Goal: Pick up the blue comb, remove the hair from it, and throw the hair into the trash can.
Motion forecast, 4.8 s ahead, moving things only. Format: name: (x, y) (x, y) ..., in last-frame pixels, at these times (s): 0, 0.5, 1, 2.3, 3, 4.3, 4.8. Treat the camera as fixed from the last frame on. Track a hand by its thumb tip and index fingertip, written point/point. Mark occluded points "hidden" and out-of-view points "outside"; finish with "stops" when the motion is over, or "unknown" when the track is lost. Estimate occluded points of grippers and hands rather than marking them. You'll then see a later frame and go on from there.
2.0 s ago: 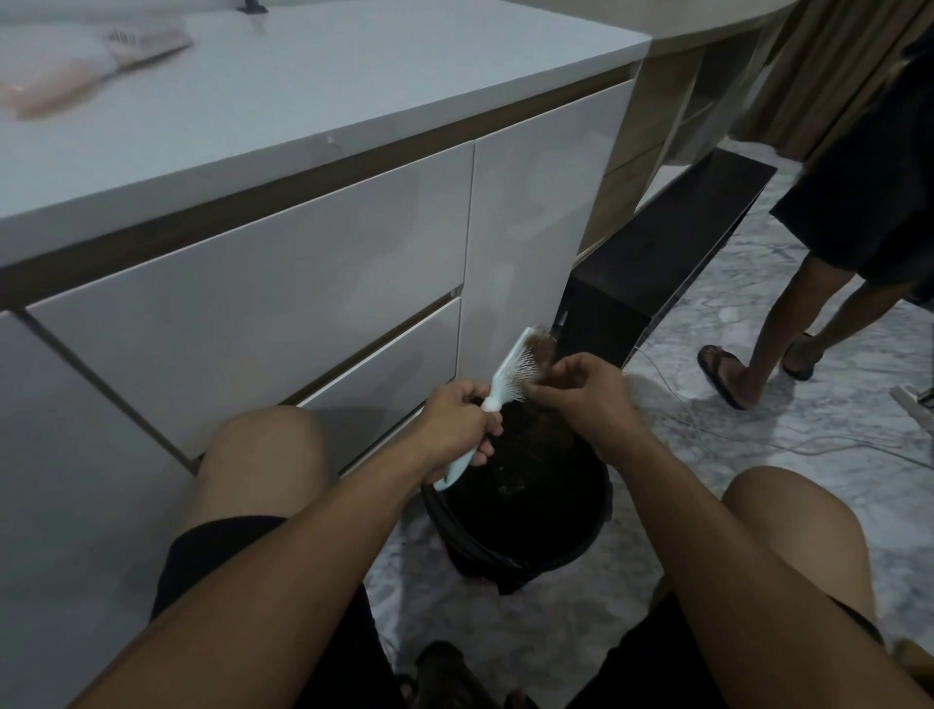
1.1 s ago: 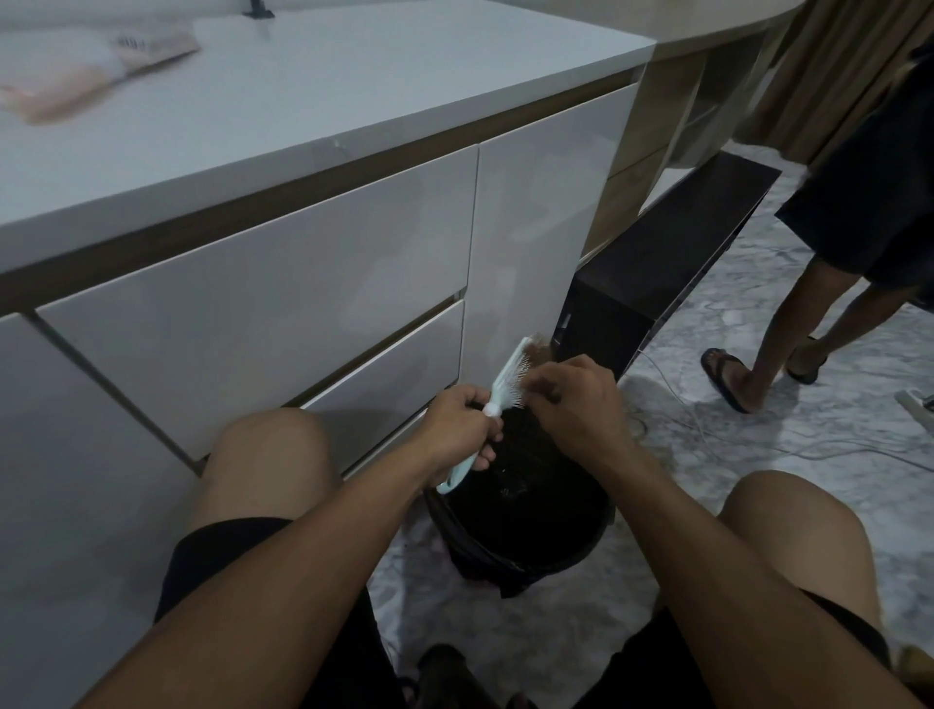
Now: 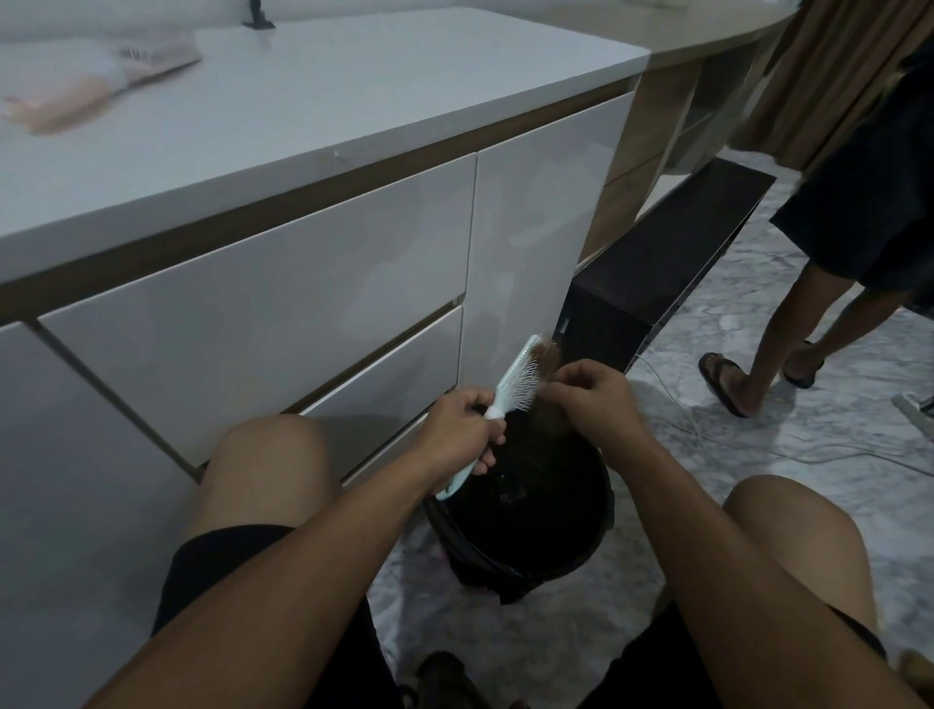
clump of brown hair: (547, 370) (564, 370) (554, 371) (577, 390) (572, 398) hidden hidden
left hand: (499, 423)/(499, 403) (496, 423)/(497, 402) (498, 428)/(499, 405) (506, 434)/(511, 408) (493, 431)/(499, 415) (493, 431)/(497, 415) (505, 439)/(509, 419)
right hand: (533, 389)/(544, 387) (578, 374)/(583, 368) (545, 381)/(543, 371) (585, 364)/(580, 352) (589, 363)/(579, 353) (522, 379)/(535, 366) (549, 373)/(553, 374)

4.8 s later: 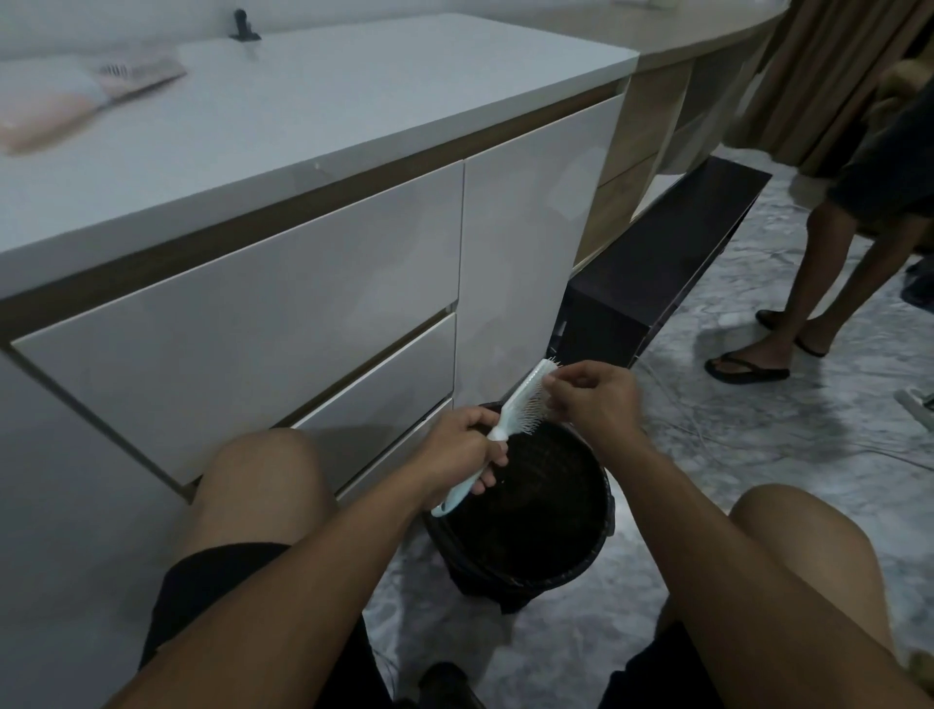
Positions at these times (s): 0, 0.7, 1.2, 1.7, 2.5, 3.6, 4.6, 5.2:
left hand: (500, 448)/(504, 428) (496, 444)/(500, 419) (495, 443)/(501, 419) (505, 438)/(505, 430) (508, 437)/(515, 438) (504, 432)/(512, 443) (509, 438)/(507, 417) (497, 428)/(500, 407)
right hand: (544, 380)/(547, 382) (539, 370)/(559, 373) (568, 360)/(564, 368) (555, 365)/(558, 370) (532, 372)/(548, 372) (559, 363)/(555, 371) (546, 367)/(548, 369) (507, 406)/(533, 375)

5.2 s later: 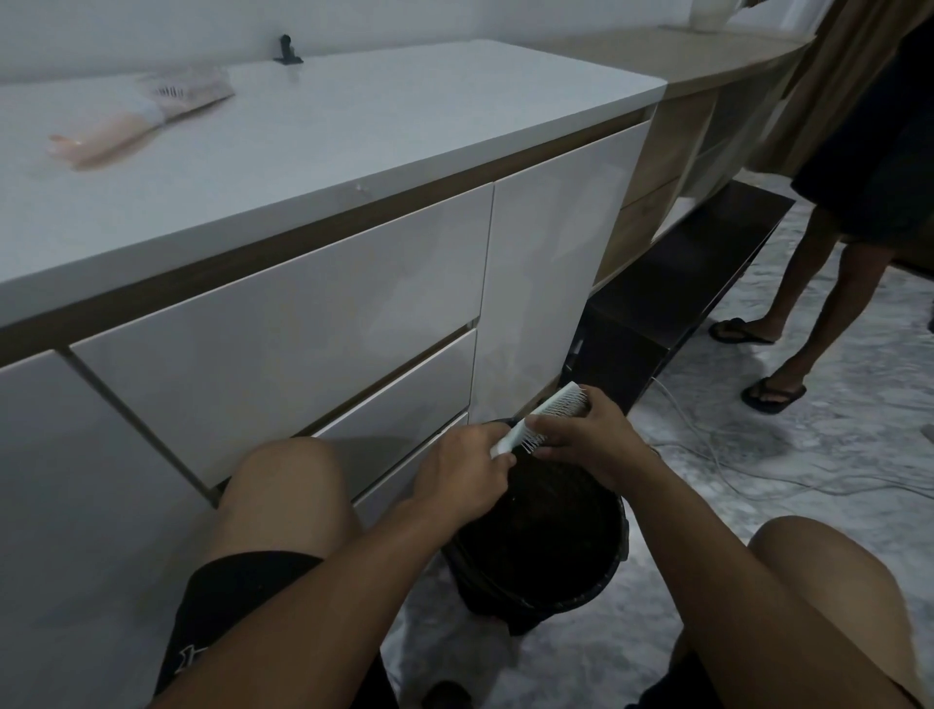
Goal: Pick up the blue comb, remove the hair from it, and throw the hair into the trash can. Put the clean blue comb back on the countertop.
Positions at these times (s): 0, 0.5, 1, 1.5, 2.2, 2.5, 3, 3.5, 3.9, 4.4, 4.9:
light blue comb: (505, 446) (506, 445) (501, 446) (509, 451) (503, 447) (499, 401) (394, 183) (121, 35) outside outside outside
left hand: (516, 445)/(519, 424) (517, 446)/(521, 423) (511, 450)/(511, 444) (513, 454)/(516, 452) (520, 461)/(511, 452) (508, 413)/(493, 394) (398, 177)/(387, 166) (98, 39)/(97, 29) outside outside outside
right hand: (526, 425)/(552, 394) (565, 394)/(564, 391) (577, 385)/(575, 390) (558, 399)/(562, 402) (550, 403)/(551, 381) (561, 355)/(564, 335) (479, 115)/(490, 87) outside (101, 48)/outside (96, 82)/(44, 56) (102, 48)/(88, 11)

